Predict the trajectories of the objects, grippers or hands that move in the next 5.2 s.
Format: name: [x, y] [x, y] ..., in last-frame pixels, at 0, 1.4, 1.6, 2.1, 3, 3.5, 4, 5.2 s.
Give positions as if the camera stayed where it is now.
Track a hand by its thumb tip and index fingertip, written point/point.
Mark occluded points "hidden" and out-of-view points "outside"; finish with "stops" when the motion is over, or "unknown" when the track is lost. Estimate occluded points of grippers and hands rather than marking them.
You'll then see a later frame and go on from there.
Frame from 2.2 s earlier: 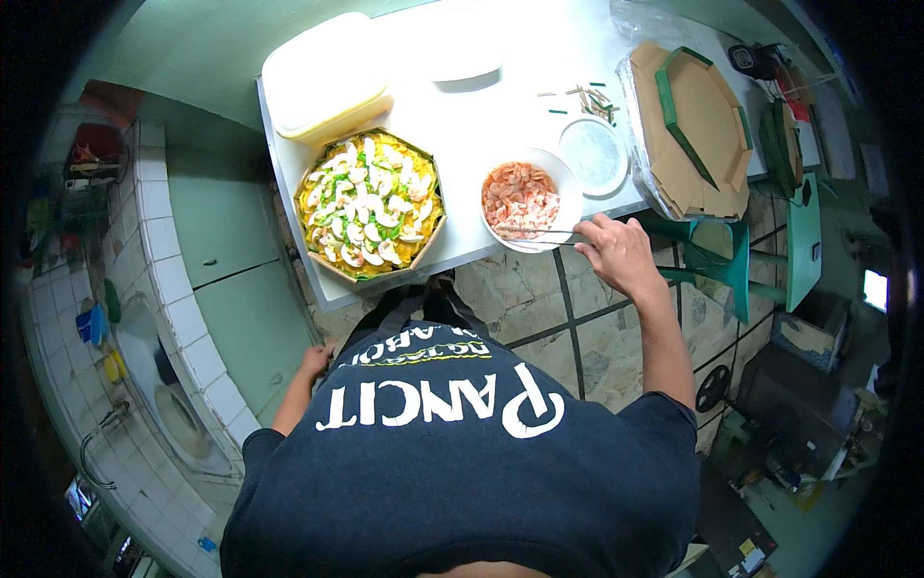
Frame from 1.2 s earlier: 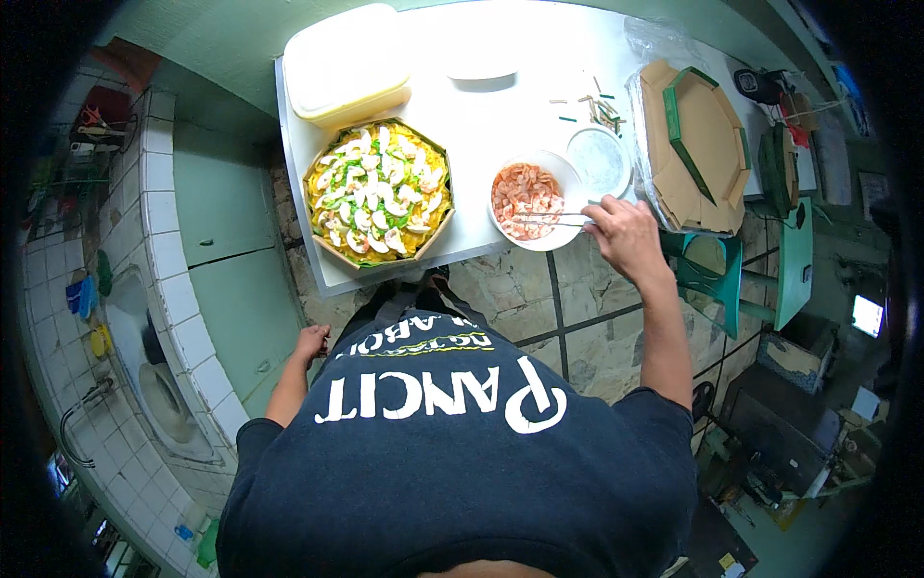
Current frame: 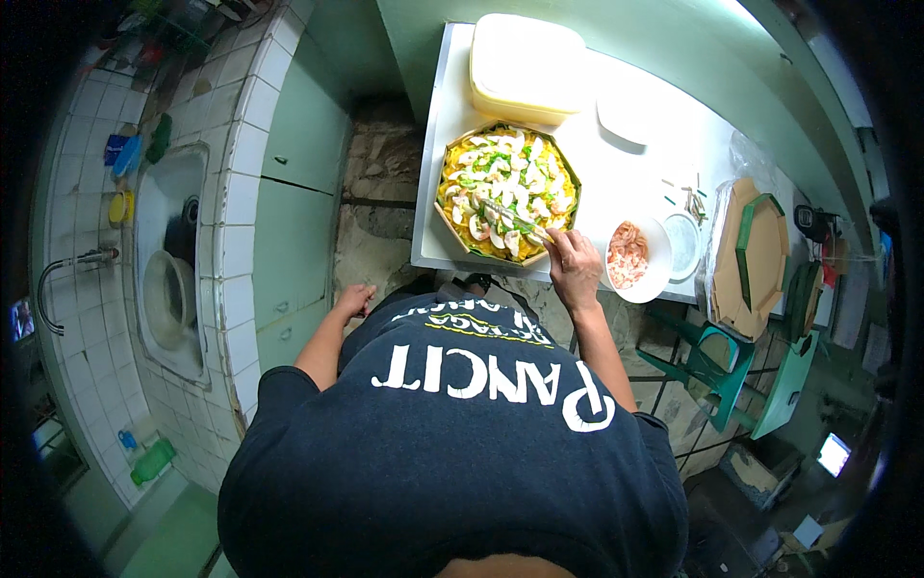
metal tongs: [517, 223] [721, 243] [680, 249] [681, 250] [751, 232] [623, 252] [625, 138] [497, 52]
round translucent plastic lid: [680, 246] [680, 246] [680, 246] [689, 248] [727, 244] [623, 249] [635, 252] [635, 252]
pale yellow rectangular container lid: [528, 61] [528, 61] [528, 61] [528, 61] [528, 61] [528, 61] [511, 48] outside
left hand: [376, 285]/[372, 299] [385, 275]/[378, 284] [385, 275]/[378, 286] [391, 289]/[386, 300] [372, 280]/[366, 290] [408, 106]/[408, 97] [457, 77]/[466, 62] [333, 171]/[332, 172]
right hand: [548, 242]/[550, 231] [710, 270]/[707, 281] [674, 278]/[685, 271] [679, 279]/[686, 271] [713, 263]/[717, 257] [621, 289]/[627, 277] [594, 171]/[598, 159] [515, 54]/[525, 60]

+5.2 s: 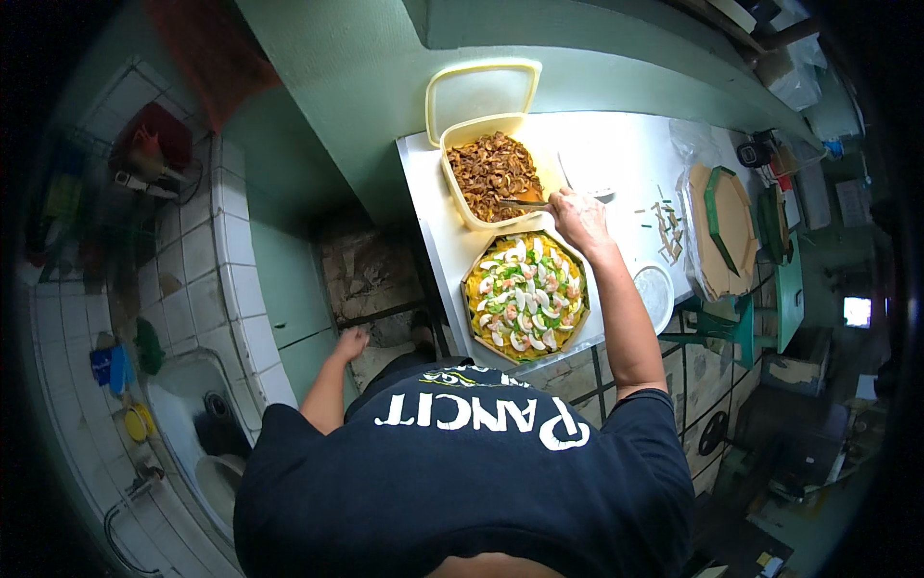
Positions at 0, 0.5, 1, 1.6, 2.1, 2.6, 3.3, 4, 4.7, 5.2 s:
metal tongs: [528, 205] [561, 289] [574, 235] [537, 208] [535, 310] [540, 318] [555, 211] [595, 299] [567, 194] [612, 244]
left hand: [368, 338]/[364, 337] [364, 380]/[365, 377] [366, 383]/[367, 382] [351, 361]/[353, 362] [361, 366]/[364, 365] [362, 371]/[364, 371] [357, 373]/[359, 372] [375, 363]/[376, 364] [365, 368]/[367, 368] [361, 376]/[363, 376]
right hand: [550, 206]/[558, 208] [588, 303]/[595, 297] [599, 257]/[600, 251] [566, 220]/[569, 221] [567, 324]/[568, 320] [570, 332]/[572, 327] [586, 227]/[587, 226] [615, 322]/[614, 315] [581, 205]/[588, 207] [643, 269]/[640, 267]

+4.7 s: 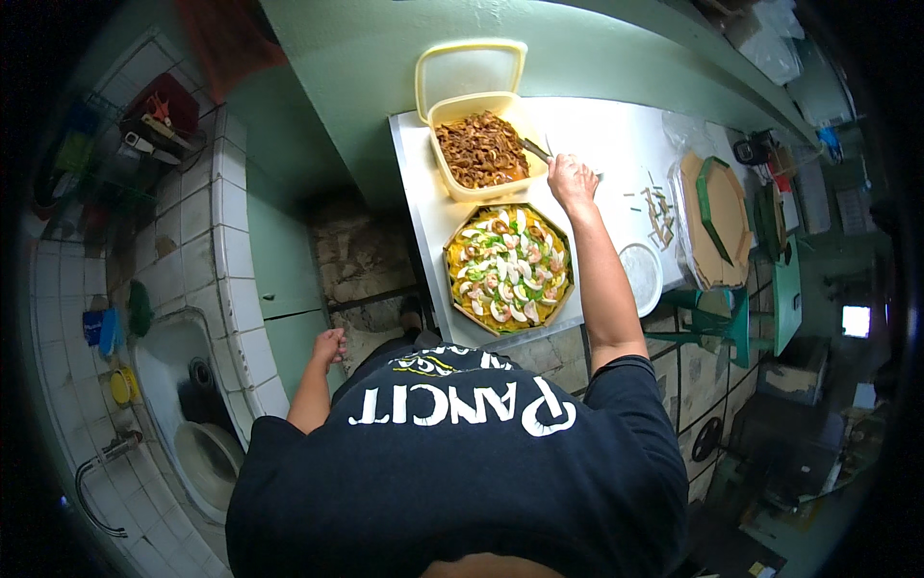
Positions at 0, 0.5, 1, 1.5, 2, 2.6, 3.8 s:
metal tongs: [537, 152] [580, 195] [583, 280] [533, 155] [550, 176] [497, 283] [554, 165]
right hand: [551, 161]/[559, 166] [612, 218]/[611, 219] [612, 294]/[611, 297] [554, 165]/[560, 169] [581, 195]/[581, 197] [531, 286]/[536, 288] [584, 184]/[584, 196]

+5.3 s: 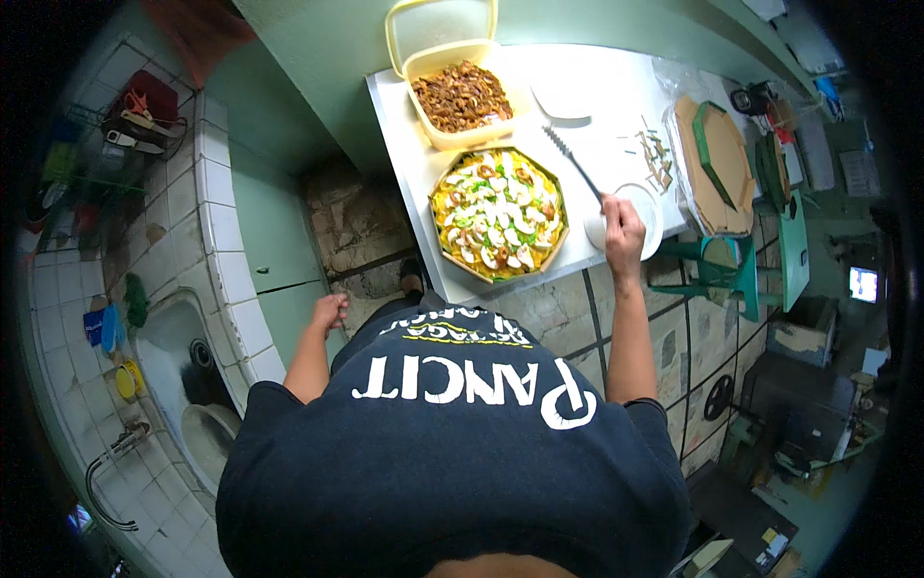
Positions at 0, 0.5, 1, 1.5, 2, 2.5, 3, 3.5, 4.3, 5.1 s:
metal tongs: [575, 165] [505, 120] [587, 244] [603, 256] [544, 121] [529, 92] [491, 106] [505, 77] [496, 60] [563, 249]
left hand: [344, 298]/[347, 299] [335, 329]/[339, 329] [338, 311]/[344, 311] [352, 297]/[357, 297] [340, 319]/[345, 318] [338, 331]/[344, 329] [339, 326]/[344, 325] [338, 338]/[343, 336] [327, 324]/[333, 323] [352, 315]/[357, 315]
right hand: [608, 203]/[603, 200] [531, 123]/[540, 131] [628, 255]/[624, 255] [641, 269]/[637, 269] [568, 129]/[571, 128] [552, 102]/[558, 104] [525, 104]/[530, 106] [522, 83]/[531, 81] [525, 59]/[527, 58] [597, 268]/[595, 262]

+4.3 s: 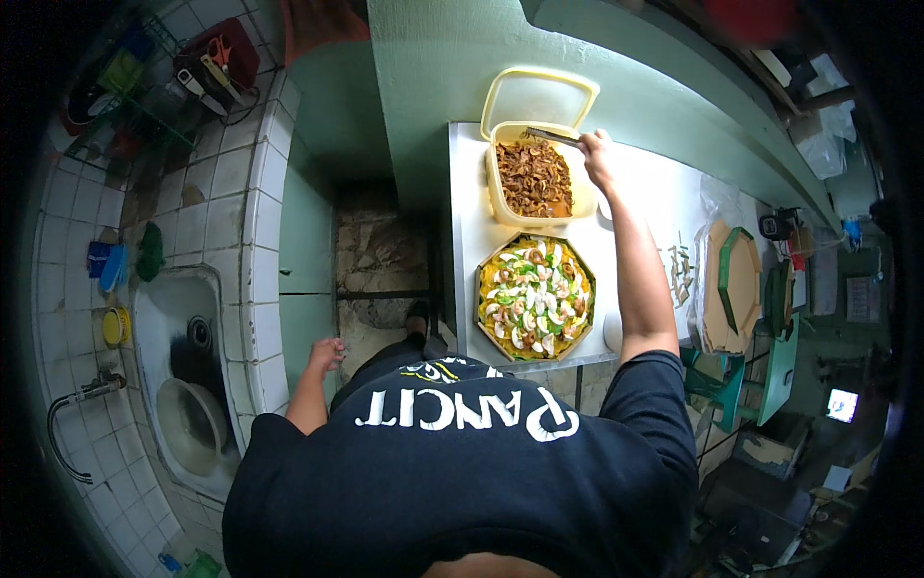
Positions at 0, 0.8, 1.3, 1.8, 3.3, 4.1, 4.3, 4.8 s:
metal tongs: [554, 137] [575, 320] [602, 228] [536, 188] [571, 204] [561, 196] [554, 203] [570, 180]
left hand: [337, 340]/[342, 340] [364, 337]/[368, 339] [359, 338]/[362, 339] [344, 347]/[348, 347] stops
right hand: [579, 143]/[580, 141] [601, 342]/[600, 337] [625, 258]/[622, 253] [561, 190]/[565, 194] [593, 227]/[594, 224] [581, 206]/[585, 212] [573, 207]/[577, 214] [589, 209]/[589, 211]

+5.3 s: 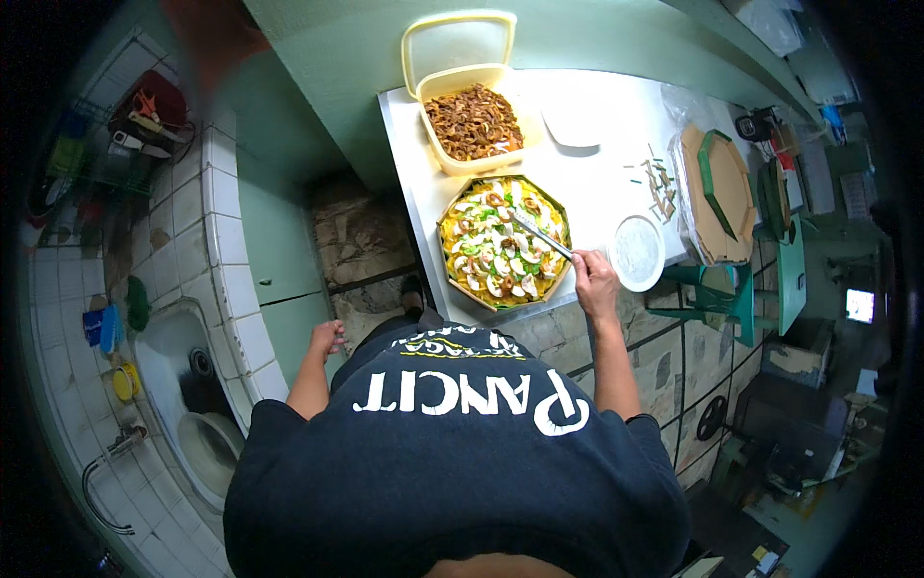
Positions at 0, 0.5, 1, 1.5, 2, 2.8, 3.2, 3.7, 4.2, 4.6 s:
metal tongs: [543, 237] [560, 149] [503, 119] [530, 119] [544, 104] [531, 231] [540, 142] [526, 125] [544, 257] [558, 267]
right hand: [579, 254]/[578, 253] [585, 170]/[587, 170] [531, 127]/[536, 130] [552, 127]/[558, 129] [568, 117]/[571, 120] [569, 236]/[568, 233] [572, 153]/[571, 150] [549, 138]/[553, 142] [585, 256]/[581, 257] [593, 270]/[591, 271]

